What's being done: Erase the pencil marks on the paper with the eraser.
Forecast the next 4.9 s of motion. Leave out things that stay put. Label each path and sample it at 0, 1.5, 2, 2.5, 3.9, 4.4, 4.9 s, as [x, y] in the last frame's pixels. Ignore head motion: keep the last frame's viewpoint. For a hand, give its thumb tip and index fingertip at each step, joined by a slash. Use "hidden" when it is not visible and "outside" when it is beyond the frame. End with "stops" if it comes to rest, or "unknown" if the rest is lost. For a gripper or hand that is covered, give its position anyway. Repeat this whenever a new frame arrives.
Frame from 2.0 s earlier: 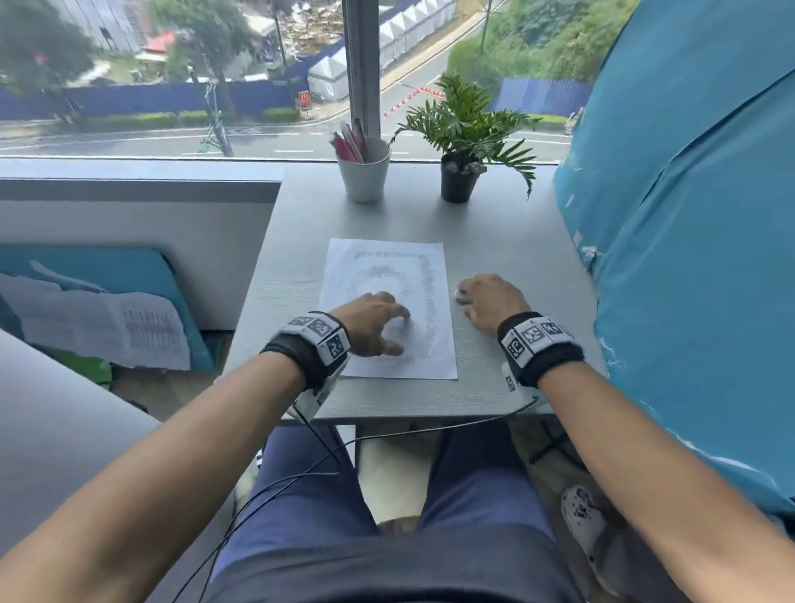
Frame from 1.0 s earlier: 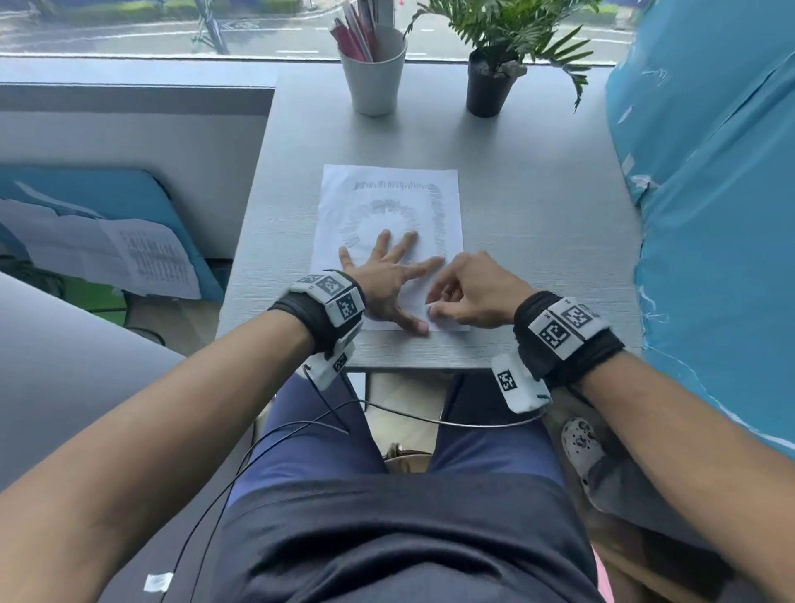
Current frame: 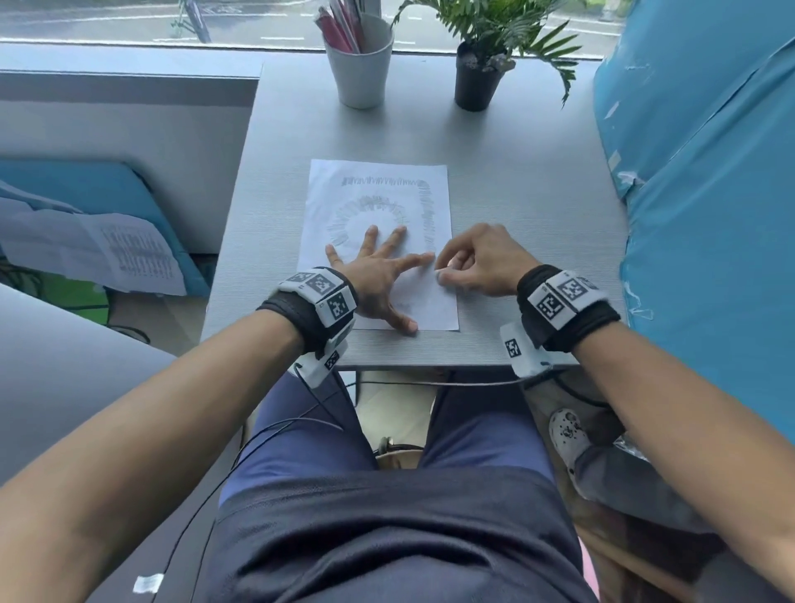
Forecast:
left hand: [417, 337]/[430, 255] [411, 344]/[427, 243] [409, 346]/[425, 244] [408, 350]/[426, 244] [403, 352]/[428, 241] [400, 336]/[420, 270] [394, 342]/[426, 240]
right hand: [441, 277]/[438, 274] [419, 294]/[415, 299] [427, 274]/[423, 275] [404, 318]/[399, 325] [439, 264]/[438, 257] [447, 266]/[445, 260] [406, 310]/[402, 311]

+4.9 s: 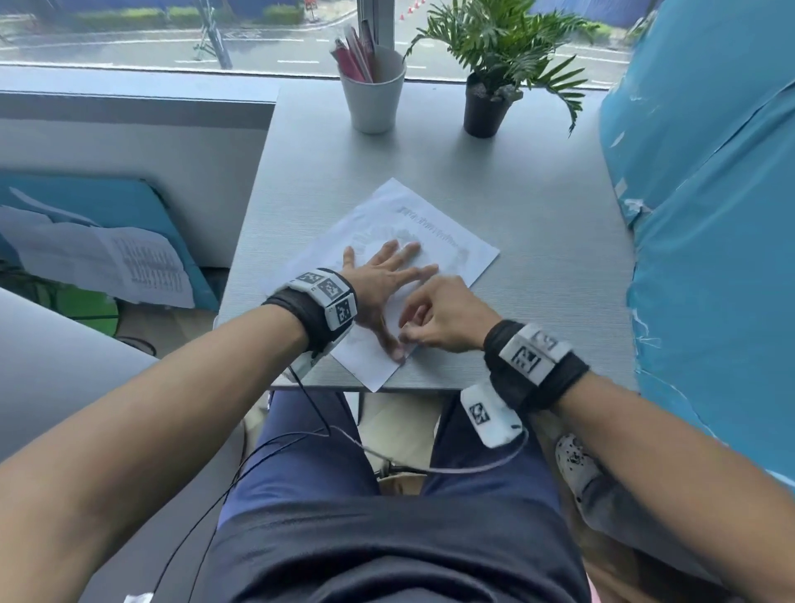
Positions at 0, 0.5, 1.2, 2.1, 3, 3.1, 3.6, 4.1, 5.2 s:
left hand: [400, 365]/[434, 264] [396, 365]/[433, 266] [395, 369]/[433, 268] [398, 370]/[432, 264] [395, 372]/[434, 265] [393, 373]/[435, 268] [441, 331]/[441, 268] [420, 348]/[450, 256] [416, 353]/[450, 259]
right hand: [412, 333]/[408, 334] [454, 271]/[453, 267] [427, 298]/[425, 296] [424, 292]/[424, 290] [410, 339]/[410, 334] [436, 296]/[435, 292] [462, 274]/[464, 269] [433, 307]/[431, 307] [422, 313]/[421, 313]

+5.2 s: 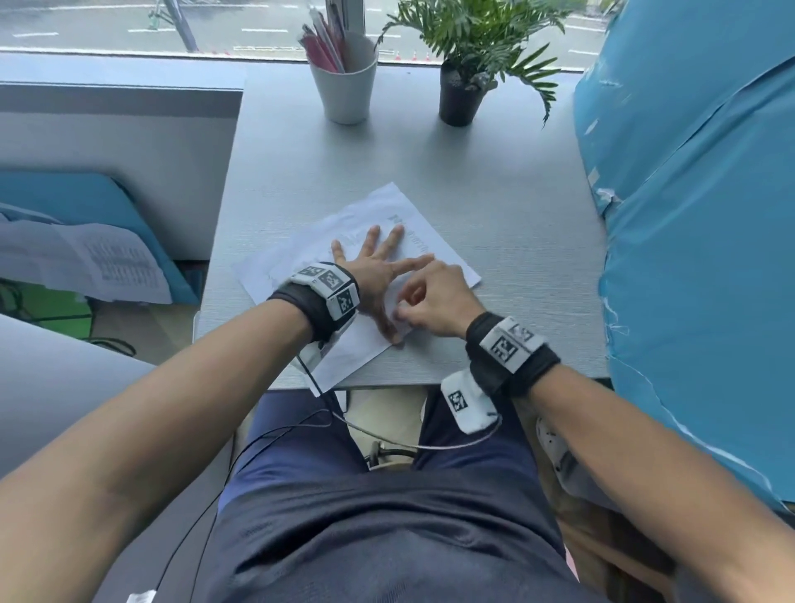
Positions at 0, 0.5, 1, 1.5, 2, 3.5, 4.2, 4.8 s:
white paper sheet with pencil marks: [358, 280] [357, 281] [357, 281] [355, 266] [365, 252] stops
small white eraser: hidden hidden hidden [450, 289] [428, 296] [403, 315] [427, 286] [428, 287]
left hand: [399, 350]/[429, 254] [397, 352]/[430, 256] [397, 351]/[430, 256] [359, 341]/[417, 266] [423, 351]/[399, 268] [421, 359]/[415, 253] stops
right hand: [403, 311]/[402, 311] [445, 276]/[446, 271] [437, 287]/[434, 287] [453, 287]/[451, 287] [426, 295]/[426, 294] [404, 320]/[405, 318] [425, 291]/[427, 289] [430, 290]/[428, 290]

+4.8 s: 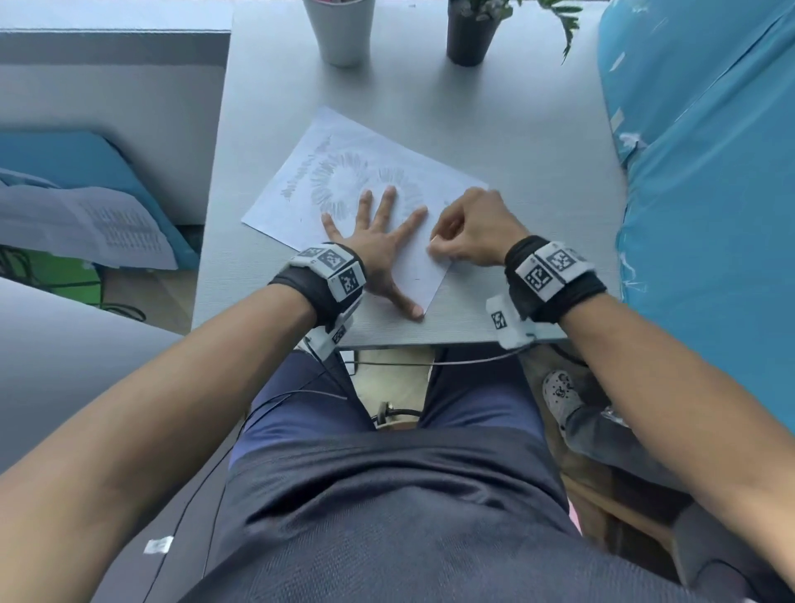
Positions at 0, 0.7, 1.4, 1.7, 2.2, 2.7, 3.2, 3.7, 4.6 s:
small white eraser: [434, 244] [449, 224] hidden hidden hidden [445, 220] hidden hidden hidden
left hand: [423, 323]/[422, 208] [430, 298]/[421, 219] [411, 313]/[433, 206] [411, 313]/[432, 205] [408, 317]/[432, 208] [408, 318]/[432, 211] [410, 316]/[431, 208] [406, 321]/[431, 210] [429, 301]/[443, 207]
right hand: [435, 247]/[433, 247] [450, 226]/[450, 226] [416, 284]/[415, 287] [436, 245]/[435, 249] [427, 275]/[427, 278] [445, 222]/[449, 224] [410, 280]/[422, 283] [431, 236]/[433, 238] [443, 223]/[450, 224]

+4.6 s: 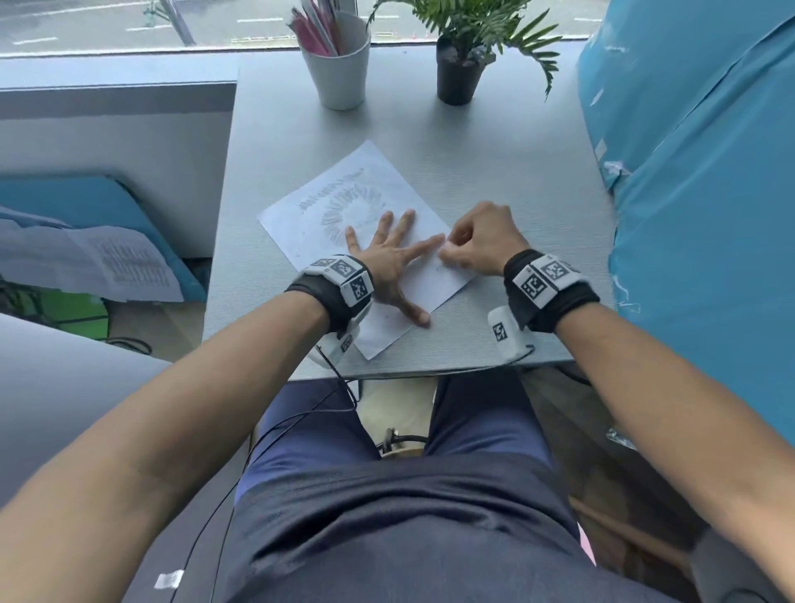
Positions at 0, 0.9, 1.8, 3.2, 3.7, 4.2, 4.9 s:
left hand: [429, 328]/[439, 236] [430, 328]/[442, 230] [428, 329]/[448, 237] [430, 329]/[446, 234] [427, 332]/[449, 236] [450, 353]/[475, 303] [384, 305]/[397, 257]
right hand: [440, 252]/[446, 253] [438, 274]/[444, 280] [431, 279]/[434, 277] [431, 292]/[437, 292] [467, 240]/[471, 239] [469, 253]/[467, 252] [469, 255]/[469, 255]

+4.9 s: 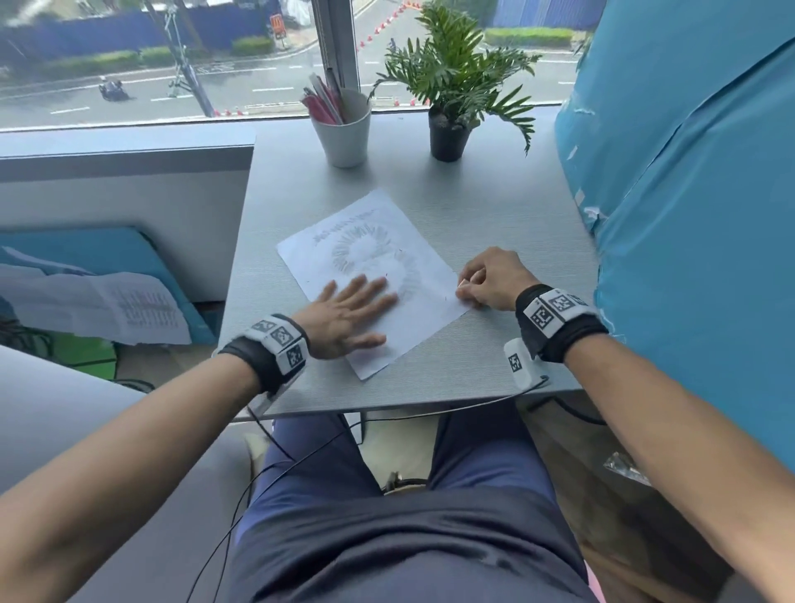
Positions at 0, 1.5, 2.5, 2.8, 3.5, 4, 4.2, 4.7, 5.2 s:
white paper sheet with pencil marks: [374, 280] [383, 293] [383, 291] [380, 290] [378, 291] [347, 293] [337, 304] stops
small white eraser: [462, 286] [431, 292] [431, 322] [429, 301] [428, 334] [435, 302] [433, 288] hidden hidden
left hand: [384, 339]/[396, 295] [394, 379]/[420, 296] [396, 376]/[425, 290] [396, 378]/[423, 290] [399, 376]/[423, 287] [397, 352]/[391, 279] [395, 357]/[407, 275] [399, 377]/[417, 282] [397, 384]/[417, 282]
right hand: [463, 292]/[463, 292] [428, 300]/[429, 297] [432, 332]/[440, 336] [427, 312]/[432, 311] [425, 343]/[431, 341] [428, 313]/[433, 309] [428, 300]/[434, 288] [414, 293]/[423, 290] [403, 325]/[413, 322]

